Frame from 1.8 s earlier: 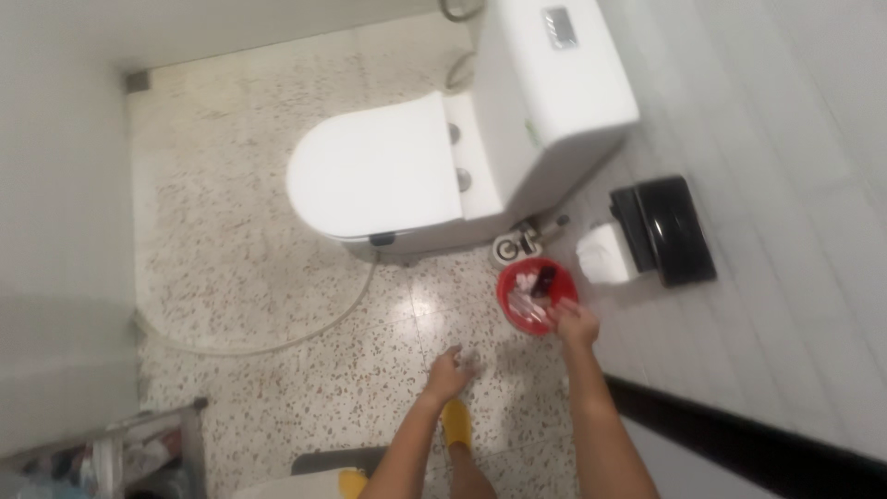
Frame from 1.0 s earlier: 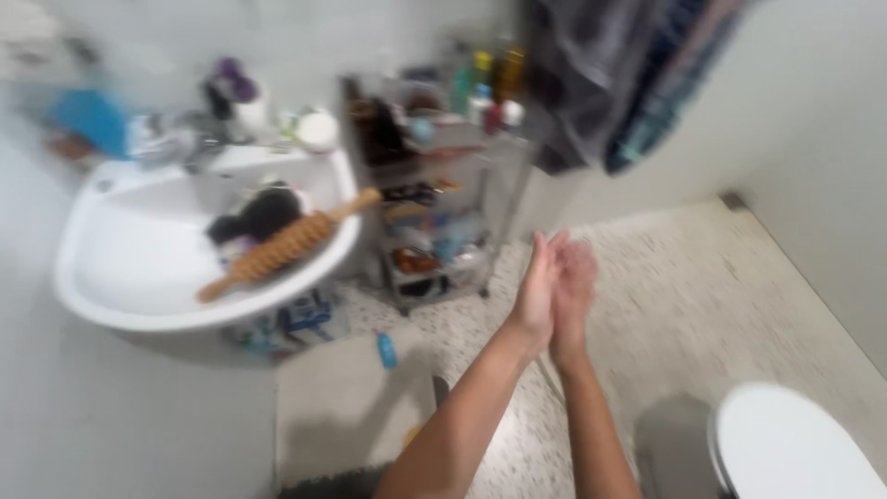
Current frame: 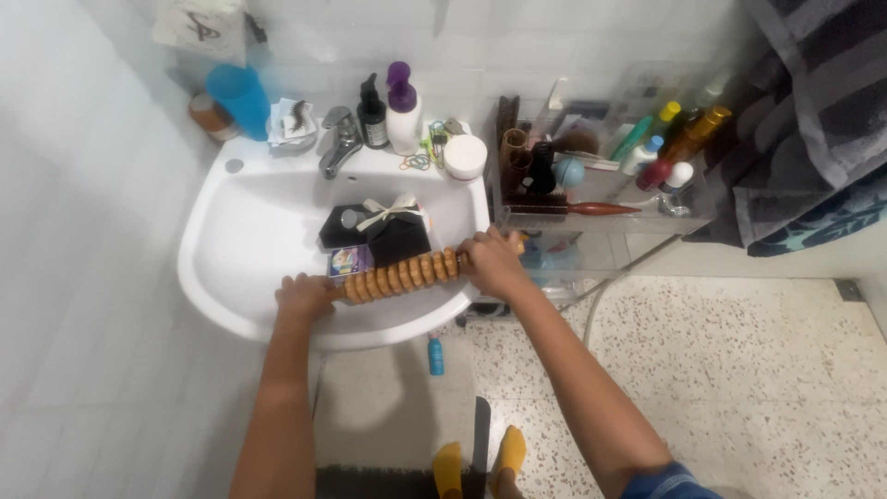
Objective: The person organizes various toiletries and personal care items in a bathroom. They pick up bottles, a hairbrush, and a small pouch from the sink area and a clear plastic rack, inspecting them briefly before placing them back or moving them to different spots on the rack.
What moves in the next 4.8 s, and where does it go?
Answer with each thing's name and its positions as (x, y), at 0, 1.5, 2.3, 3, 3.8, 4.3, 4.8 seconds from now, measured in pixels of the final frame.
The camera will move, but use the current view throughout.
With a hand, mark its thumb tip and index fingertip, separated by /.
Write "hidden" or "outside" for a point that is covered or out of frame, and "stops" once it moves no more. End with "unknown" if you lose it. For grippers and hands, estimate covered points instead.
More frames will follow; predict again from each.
ridged wooden massage roller: (401, 276) (588, 245) (554, 233) (537, 238) (542, 230) stops
left hand: (332, 303)/(332, 286) (526, 239)/(527, 238) (502, 228)/(497, 218) (490, 230)/(486, 225) (507, 238)/(502, 222) (522, 225)/(511, 225) (523, 219)/(512, 218)
right hand: (468, 267)/(464, 255) (657, 259)/(641, 246) (594, 233)/(602, 236) (586, 223)/(586, 213) (571, 228)/(579, 230) (564, 231)/(568, 244) (564, 223)/(569, 234)

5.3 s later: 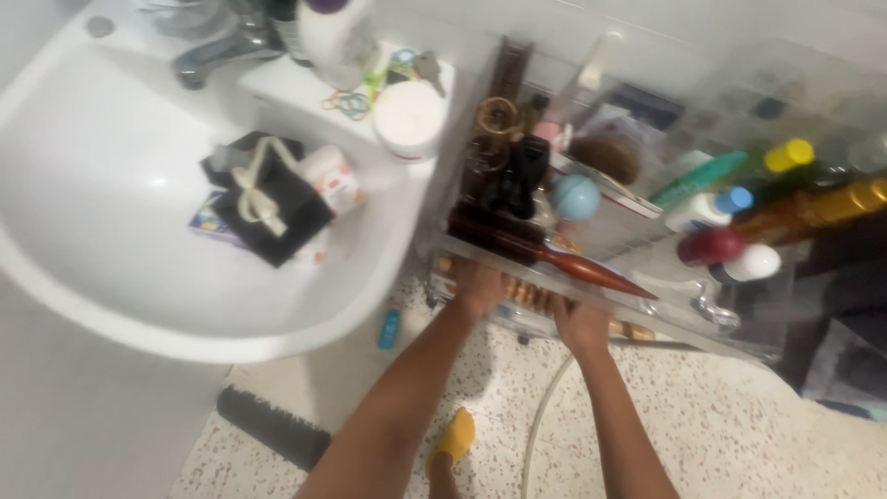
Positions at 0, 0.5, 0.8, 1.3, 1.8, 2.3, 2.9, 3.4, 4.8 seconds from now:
ridged wooden massage roller: (527, 294) (539, 363) stops
black gift box with cream ribbon: (272, 207) (272, 207) (267, 239) (284, 255) (282, 297) (340, 315) (317, 357) (316, 361) (290, 282)
left hand: (511, 269)/(501, 264) (411, 388)/(419, 378) (240, 313)/(151, 223) (190, 342)/(183, 242) (194, 335)/(141, 250) (240, 370)/(201, 287) (191, 441)/(163, 320) (207, 414)/(190, 316) (146, 262)/(169, 240)
right hand: (548, 292)/(561, 308) (365, 242)/(346, 224) (247, 272)/(278, 167) (213, 335)/(287, 214) (210, 404)/(267, 336) (375, 337)/(361, 338) (332, 410)/(322, 393) (752, 240)/(768, 251) (234, 456)/(317, 432)

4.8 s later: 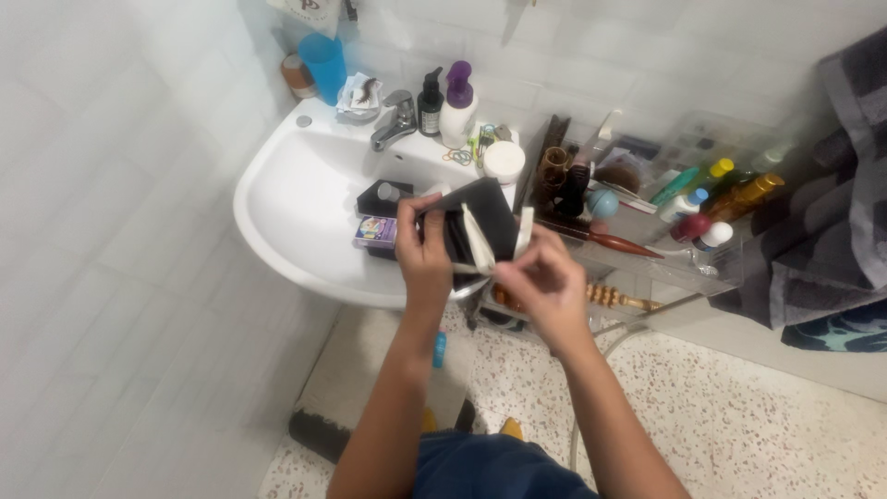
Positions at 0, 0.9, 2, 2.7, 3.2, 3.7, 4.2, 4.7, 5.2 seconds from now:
black gift box with cream ribbon: (471, 229) (483, 238) (513, 245) (511, 241) (516, 259) outside outside outside outside
left hand: (437, 207)/(439, 200) (464, 241)/(455, 198) (468, 227)/(485, 190) (508, 233)/(495, 190) (534, 262)/(509, 260) outside outside outside outside
right hand: (493, 271)/(514, 274) (523, 262)/(512, 272) (586, 250)/(590, 250) (538, 246)/(538, 232) (566, 320)/(606, 277) outside outside outside outside

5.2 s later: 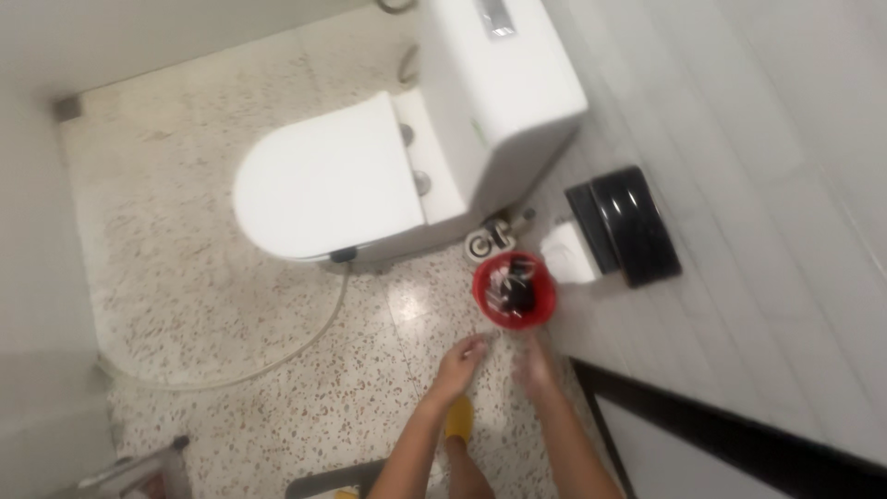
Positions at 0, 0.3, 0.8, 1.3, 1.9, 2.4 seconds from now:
left hand: (480, 345)/(480, 334) (290, 367)/(302, 336) unknown
right hand: (530, 332)/(522, 338) (332, 395)/(315, 370) outside outside outside unknown

